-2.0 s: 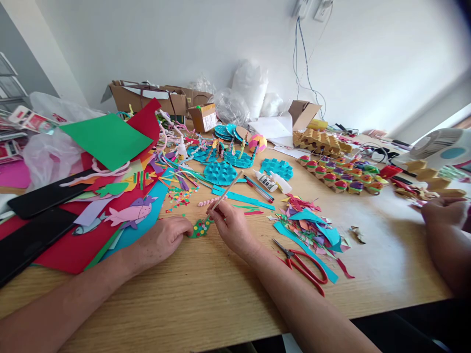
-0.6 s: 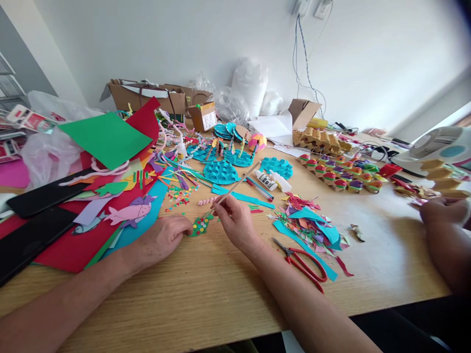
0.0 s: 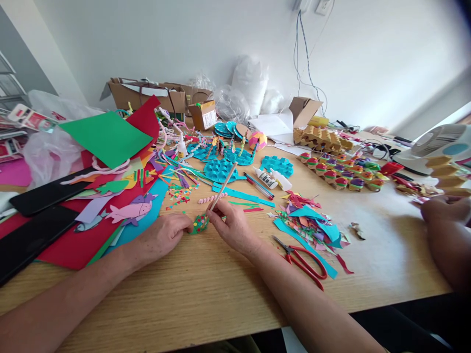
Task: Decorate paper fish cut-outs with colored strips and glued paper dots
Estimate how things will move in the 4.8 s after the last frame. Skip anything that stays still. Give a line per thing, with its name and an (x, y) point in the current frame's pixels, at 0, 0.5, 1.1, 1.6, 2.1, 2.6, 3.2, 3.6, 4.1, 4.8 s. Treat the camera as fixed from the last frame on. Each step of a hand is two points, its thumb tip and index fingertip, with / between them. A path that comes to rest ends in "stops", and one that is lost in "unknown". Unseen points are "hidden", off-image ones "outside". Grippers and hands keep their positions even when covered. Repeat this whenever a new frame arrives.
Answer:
thin wooden stick: (223, 188) (224, 193) (226, 191) (225, 192) (245, 183) (239, 178) (225, 193) (224, 195) (227, 196) (224, 201)
left hand: (176, 229)/(190, 235) (178, 228)/(191, 235) (177, 228)/(190, 235) (176, 229)/(190, 235) (176, 229)/(190, 235) (185, 215)/(192, 216) (192, 211)/(189, 216) (195, 215)/(195, 217) stops
right hand: (209, 212)/(208, 217) (209, 209)/(205, 211) (209, 208)/(205, 209) (209, 208)/(205, 209) (223, 197)/(221, 200) (224, 197)/(224, 199) (218, 206)/(217, 208) (217, 206)/(218, 211) (218, 206)/(217, 208) (218, 211)/(218, 212)

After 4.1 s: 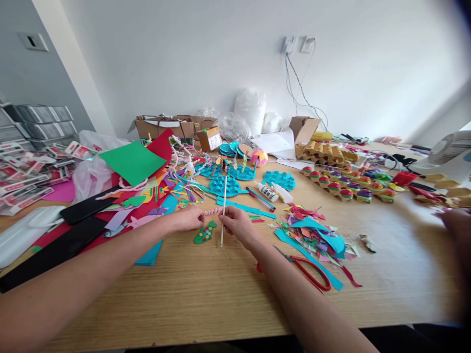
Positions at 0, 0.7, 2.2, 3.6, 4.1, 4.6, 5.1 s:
thin wooden stick: (224, 205) (223, 209) (275, 218) (270, 220) stops
green paper fish with colored dots: (205, 233) (205, 233) (205, 233) (204, 238) (205, 230) (199, 217) (186, 208)
left hand: (200, 225)/(202, 228) (199, 226)/(202, 229) (209, 228)/(213, 228) (199, 213)/(204, 214) (204, 221)/(210, 224) (195, 207)/(199, 212) (184, 204)/(183, 207)
right hand: (220, 216)/(220, 218) (220, 220)/(220, 222) (274, 211)/(263, 214) (220, 230)/(212, 230) (225, 229)/(220, 231) (218, 220)/(215, 219) (208, 214)/(201, 209)

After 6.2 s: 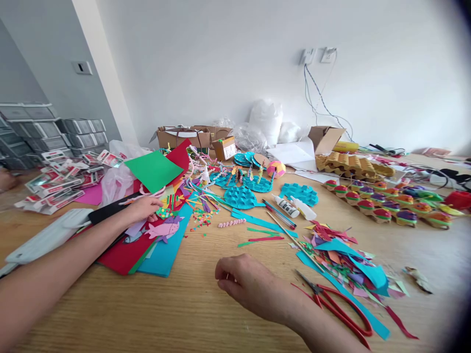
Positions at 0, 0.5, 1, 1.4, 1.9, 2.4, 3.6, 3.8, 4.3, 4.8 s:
pink paper fish: (163, 229) (163, 229) (165, 229) (162, 231) (164, 230) (163, 230) (227, 242) (230, 245) (231, 259) (236, 258)
left hand: (159, 208)/(164, 207) (162, 225)/(166, 223) (161, 233)/(164, 226) (157, 227)/(158, 228) (162, 232)/(163, 229) (162, 229)/(162, 225) (230, 244)/(226, 239) (232, 246)/(226, 244) (221, 252)/(224, 259) (228, 260)/(230, 270)
right hand: (228, 282)/(221, 288) (236, 299)/(230, 309) (239, 311)/(231, 318) (239, 311)/(232, 318) (238, 315)/(231, 320) (238, 316)/(230, 322) (242, 246)/(242, 248) (244, 248)/(245, 249) (248, 255)/(245, 255) (264, 239)/(263, 238)

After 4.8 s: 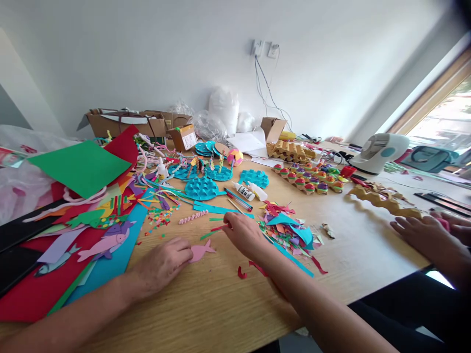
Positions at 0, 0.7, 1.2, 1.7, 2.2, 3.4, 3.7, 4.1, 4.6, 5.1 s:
white glue bottle with label: (244, 191) (246, 188) (243, 188) (234, 189) (192, 250) (236, 198) (211, 218) (203, 230) (196, 234) (192, 235)
left hand: (190, 257)/(193, 266) (181, 261)/(198, 263) (178, 261)/(199, 260) (181, 257)/(194, 251) (183, 251)/(190, 243) (177, 253)/(183, 257) (175, 258)/(189, 261) (176, 260)/(192, 265) (176, 260)/(194, 263) (179, 261)/(196, 261)
right hand: (225, 227)/(224, 225) (250, 194)/(252, 191) (244, 193)/(246, 192) (240, 203)/(237, 199) (192, 279)/(201, 247) (233, 198)/(233, 201) (205, 223)/(210, 220) (194, 241)/(197, 231) (190, 243)/(190, 232) (187, 244)/(192, 241)

